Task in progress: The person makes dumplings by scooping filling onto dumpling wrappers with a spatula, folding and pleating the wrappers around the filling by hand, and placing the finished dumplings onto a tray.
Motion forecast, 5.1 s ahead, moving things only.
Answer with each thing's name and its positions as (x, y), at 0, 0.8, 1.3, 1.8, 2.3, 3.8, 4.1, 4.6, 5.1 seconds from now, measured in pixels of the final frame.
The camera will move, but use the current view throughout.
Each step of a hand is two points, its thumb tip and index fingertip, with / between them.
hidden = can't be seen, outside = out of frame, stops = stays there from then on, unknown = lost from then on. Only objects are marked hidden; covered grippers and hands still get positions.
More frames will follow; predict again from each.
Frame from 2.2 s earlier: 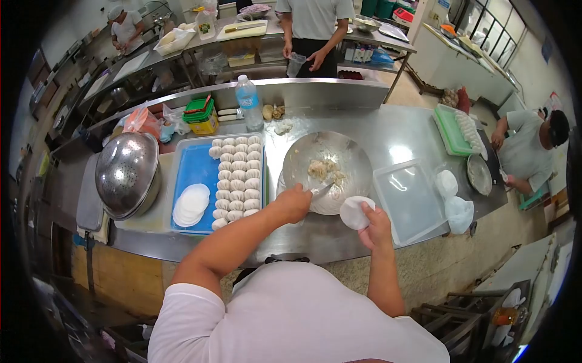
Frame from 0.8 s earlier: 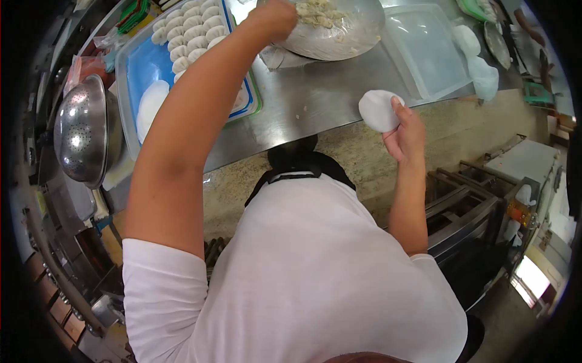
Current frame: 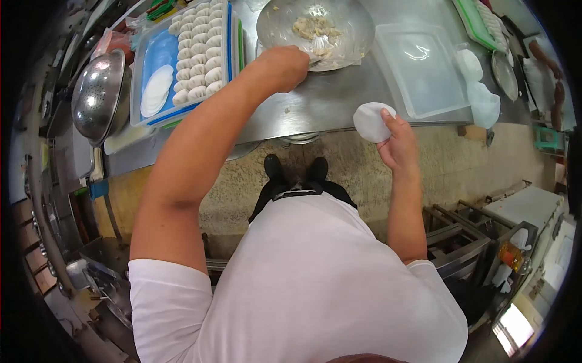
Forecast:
metal spatula: (315, 62) (313, 64) (308, 79) (304, 86) (331, 106) (306, 89) (307, 104) (330, 121) (330, 132)
round white dumpling wrapper: (374, 122) (358, 130) (362, 130) (362, 120) (366, 109) (357, 116) (351, 116) stops
left hand: (287, 72)/(290, 72) (288, 65)/(306, 58) (277, 74)/(292, 73) (272, 95)/(285, 89) (295, 120)/(313, 109) (268, 94)/(288, 85) (263, 116)/(284, 107) (286, 131)/(313, 119) (285, 140)/(311, 130)
right hand: (387, 109)/(377, 106) (370, 116)/(359, 114) (375, 117)/(363, 115) (379, 102)/(364, 102) (382, 95)/(366, 92) (373, 99)/(359, 98) (369, 96)/(351, 95) (372, 100)/(351, 103) (372, 99)/(349, 102)

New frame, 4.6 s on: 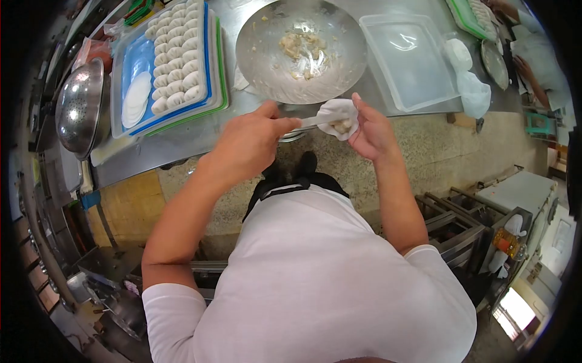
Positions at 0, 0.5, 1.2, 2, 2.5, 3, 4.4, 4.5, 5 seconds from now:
metal spatula: (314, 121) (314, 132) (292, 75) (261, 83) stops
round white dumpling wrapper: (337, 120) (337, 117) (335, 117) (177, 201) (118, 242) (108, 242) (112, 251) stops
left hand: (268, 135)/(295, 121) (267, 145)/(293, 134) (276, 87)/(272, 76) (190, 217)/(179, 176) (125, 250)/(112, 233) (109, 248)/(102, 235) (116, 251)/(107, 244) (118, 253)/(109, 247) (109, 257)/(103, 250)
right hand: (358, 95)/(336, 100) (358, 95)/(333, 99) (355, 92)/(333, 94) (201, 220)/(179, 169) (129, 247)/(116, 219) (115, 237)/(110, 228) (115, 241)/(106, 245) (115, 244)/(106, 247) (116, 247)/(109, 247)

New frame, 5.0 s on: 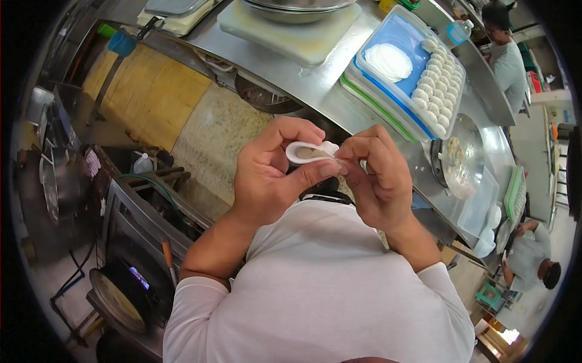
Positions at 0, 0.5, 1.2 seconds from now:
round white dumpling wrapper: (312, 152) (321, 145) (349, 145)
left hand: (332, 168)/(323, 144) (333, 160)/(328, 137) (351, 154)/(345, 134)
right hand: (340, 164)/(342, 154) (339, 158)/(346, 145) (362, 152)/(365, 140)

